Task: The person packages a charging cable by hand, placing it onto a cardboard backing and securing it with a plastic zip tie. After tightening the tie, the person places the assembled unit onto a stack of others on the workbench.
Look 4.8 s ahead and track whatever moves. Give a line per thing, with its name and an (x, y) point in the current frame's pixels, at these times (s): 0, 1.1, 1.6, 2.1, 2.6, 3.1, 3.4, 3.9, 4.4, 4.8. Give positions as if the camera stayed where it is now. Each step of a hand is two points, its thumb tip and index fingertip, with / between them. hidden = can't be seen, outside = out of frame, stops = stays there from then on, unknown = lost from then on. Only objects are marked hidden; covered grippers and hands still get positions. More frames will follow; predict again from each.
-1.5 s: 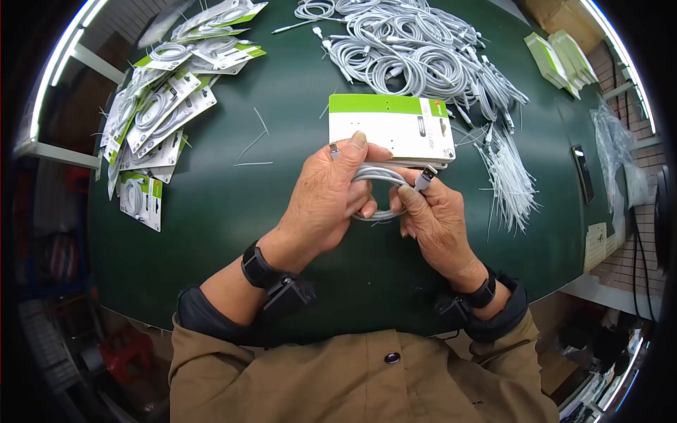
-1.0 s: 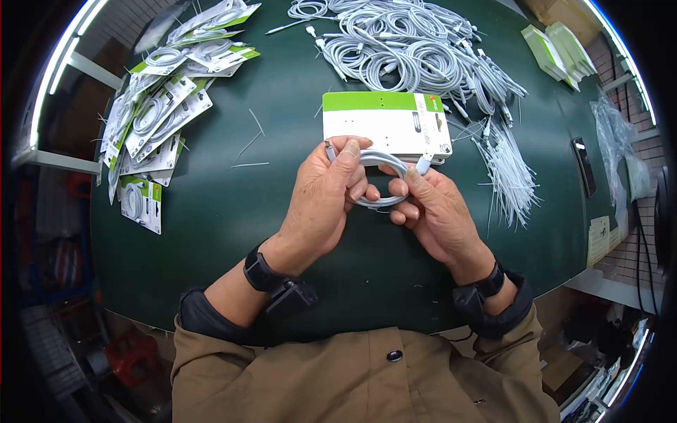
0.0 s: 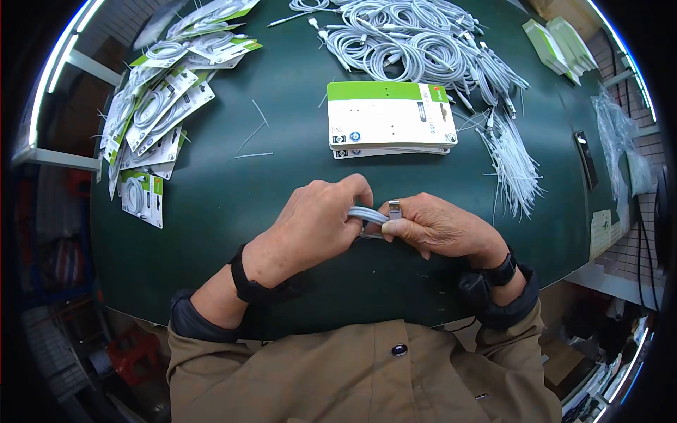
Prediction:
coiled white charging cable: (366, 219) (392, 162) (402, 148) (402, 154) (396, 158) (399, 164) (404, 179) (387, 183) (443, 148) (491, 110)
left hand: (352, 217)/(360, 200) (371, 138)/(374, 56) (412, 201)/(447, 155) (422, 205)/(430, 194) (411, 209)/(427, 199) (410, 223)/(422, 213) (412, 225)/(422, 219) (374, 232)/(393, 229) (413, 209)/(431, 193) (384, 146)/(387, 75)
right hand: (381, 222)/(383, 236) (425, 163)/(406, 187) (451, 157)/(417, 154) (446, 166)/(418, 128) (433, 202)/(425, 140) (428, 210)/(427, 175) (426, 224)/(424, 188) (411, 235)/(419, 215) (453, 199)/(459, 186) (478, 155)/(486, 148)

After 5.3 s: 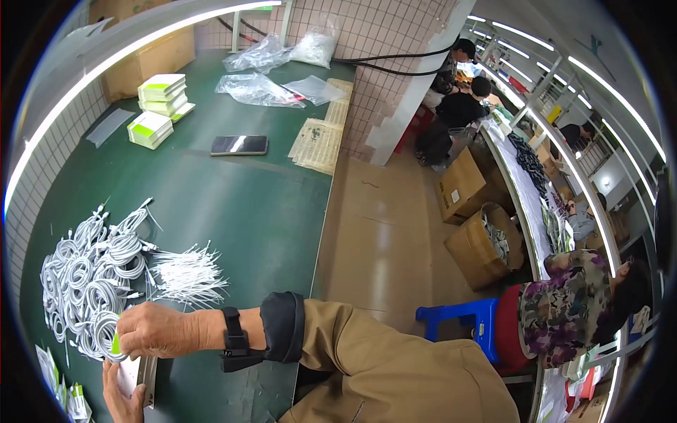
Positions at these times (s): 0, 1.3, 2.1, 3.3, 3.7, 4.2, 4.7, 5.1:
coiled white charging cable: (109, 334) (131, 376) (157, 410) (169, 413) (170, 413) (172, 413) (173, 413) outside
green and white backing card: (128, 370) (151, 407) (172, 407) (180, 413) (182, 415) (184, 415) (186, 414) outside
left hand: (141, 387)/(112, 362) (162, 420)/(154, 422) (184, 420)/(180, 406) (169, 416)/(171, 406) (164, 416)/(176, 408) (167, 416)/(179, 409) (174, 415)/(178, 408) outside/(178, 419)
right hand: (135, 360)/(134, 352) (152, 385)/(142, 379) (183, 412)/(171, 414) outside/(181, 422) (193, 422)/(181, 418) (194, 421)/(185, 419) (199, 422)/(189, 419) outside

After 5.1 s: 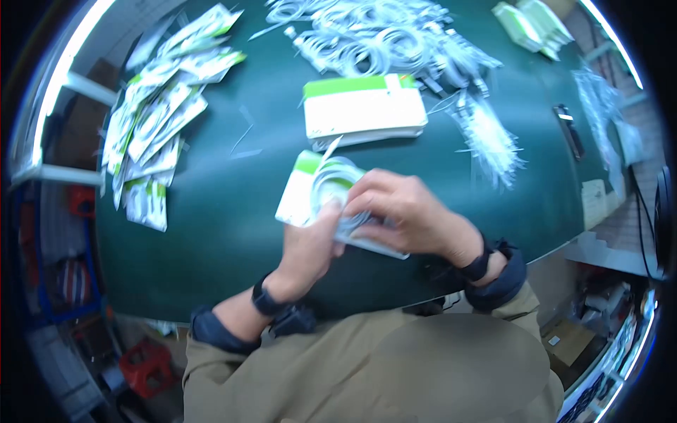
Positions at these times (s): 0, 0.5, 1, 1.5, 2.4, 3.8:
coiled white charging cable: (342, 194) (326, 133) (322, 112) (328, 114) (409, 239) (459, 320)
green and white backing card: (344, 204) (344, 144) (336, 121) (341, 123) (387, 230) (401, 279)
white plastic zip tie: hidden hidden hidden hidden (461, 135) (423, 201)
left hand: (334, 195)/(340, 189) (320, 135)/(322, 129) (315, 115)/(316, 108) (324, 119)/(321, 109) (372, 232)/(388, 207) (383, 273)/(395, 255)
right hand: (360, 232)/(352, 213) (434, 143)/(436, 129) (469, 161)/(477, 163) (476, 155)/(480, 158) (452, 140)/(454, 131) (402, 217)/(410, 205)

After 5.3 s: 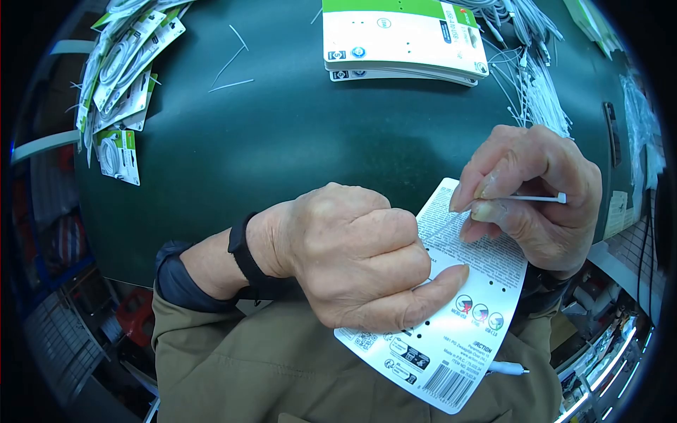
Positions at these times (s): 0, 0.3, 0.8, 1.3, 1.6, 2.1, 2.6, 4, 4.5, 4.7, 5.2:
coiled white charging cable: (506, 368) (508, 365) (524, 346) (425, 46) outside (445, 7) (438, 6) (475, 22) (478, 18) (479, 17) (471, 22)
green and white backing card: (444, 294) (445, 292) (446, 295) (411, 38) outside (444, 4) (438, 3) (465, 19) (468, 18) (473, 20) (467, 23)
white plastic zip tie: (508, 199) (493, 222) (479, 225) (397, 159) (427, 104) (453, 122) (422, 141) (465, 140) (449, 162) (450, 170) (453, 172)
left hand: (420, 283)/(449, 264) (426, 285)/(458, 265) (426, 265)/(462, 248) (414, 87)/(404, 62) outside (443, 17)/outside (438, 26)/(426, 17) (462, 40)/(449, 15) (469, 40)/(452, 11) (470, 38)/(454, 12) (460, 41)/(433, 5)
right hand: (479, 204)/(488, 194) (463, 233)/(476, 224) (460, 246)/(462, 230) (585, 117)/(605, 119) (457, 132)/(455, 113) (454, 118)/(458, 102) (435, 130)/(433, 113) (459, 104)/(462, 89) (447, 124)/(458, 111) (449, 131)/(460, 122) (449, 148)/(464, 139)

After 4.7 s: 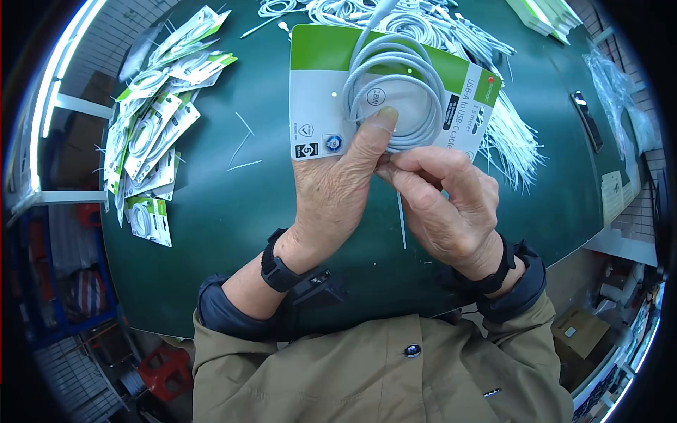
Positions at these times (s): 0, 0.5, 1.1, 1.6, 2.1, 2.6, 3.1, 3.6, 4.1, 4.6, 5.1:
coiled white charging cable: (394, 93) (394, 96) (393, 96) (409, 112) stops
green and white backing card: (389, 97) (391, 98) (390, 98) (402, 112) (395, 110) (387, 100) (387, 101) (387, 103) (385, 102) (391, 105) (397, 108)
white plastic zip tie: (401, 209) (403, 210) (405, 214) (414, 155) (406, 154) (404, 177) (406, 178) (407, 177) (402, 179) (408, 171) (402, 168)
left hand: (387, 115)/(379, 94) (384, 117)/(368, 89) (386, 117)/(380, 100) (403, 138)/(397, 109) (397, 130)/(395, 108) (396, 129)/(388, 103) (398, 129)/(388, 104) (400, 128)/(392, 113) (397, 125)/(388, 111) (400, 132)/(395, 113) (399, 133)/(396, 120)
right hand: (397, 181)/(399, 173) (399, 194)/(402, 186) (396, 204)/(400, 193) (418, 142)/(441, 135) (423, 143)/(410, 122) (419, 175)/(408, 169) (414, 171)/(414, 165) (415, 165)/(414, 157) (407, 170)/(410, 163) (415, 154)/(417, 147) (414, 162)/(411, 150)

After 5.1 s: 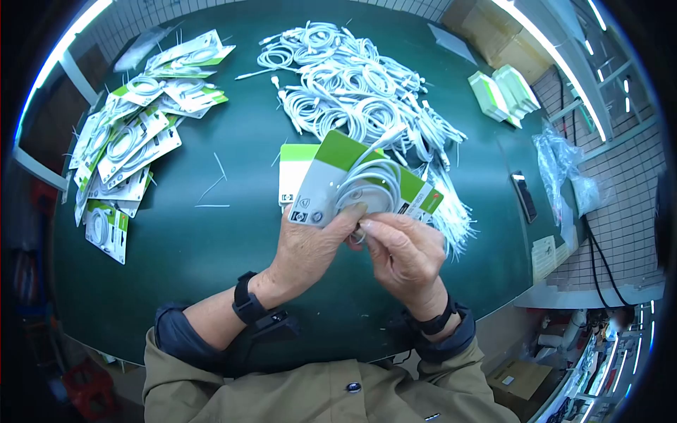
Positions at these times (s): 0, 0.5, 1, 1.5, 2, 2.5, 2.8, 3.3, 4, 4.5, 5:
coiled white charging cable: (367, 191) (367, 189) (383, 211) (385, 223) (383, 220) (365, 243) (353, 244) (344, 262) (335, 268) (330, 221) (342, 194)
green and white backing card: (362, 188) (363, 187) (383, 204) (389, 217) (387, 217) (368, 239) (357, 239) (353, 257) (348, 258) (347, 221) (350, 201)
white plastic zip tie: (358, 236) (355, 230) (358, 243) (350, 253) (357, 248) (356, 246) (356, 245) (356, 243) (357, 249) hidden hidden
left hand: (360, 208)/(359, 197) (357, 206)/(358, 191) (370, 221)/(369, 194) (371, 231)/(370, 201) (372, 234)/(371, 208) (360, 251)/(366, 227) (347, 250)/(348, 228) (345, 258)/(334, 252) (346, 251)/(332, 245) (328, 231)/(333, 211) (333, 218)/(340, 201)
right hand: (367, 232)/(368, 223) (370, 228)/(372, 218) (424, 222)/(406, 207) (401, 243)/(384, 237) (400, 249)/(387, 236) (367, 221)/(355, 219) (373, 214)/(371, 223) (369, 220)/(365, 228) (370, 236)/(373, 239) (395, 200)/(383, 203) (389, 203)/(394, 188)

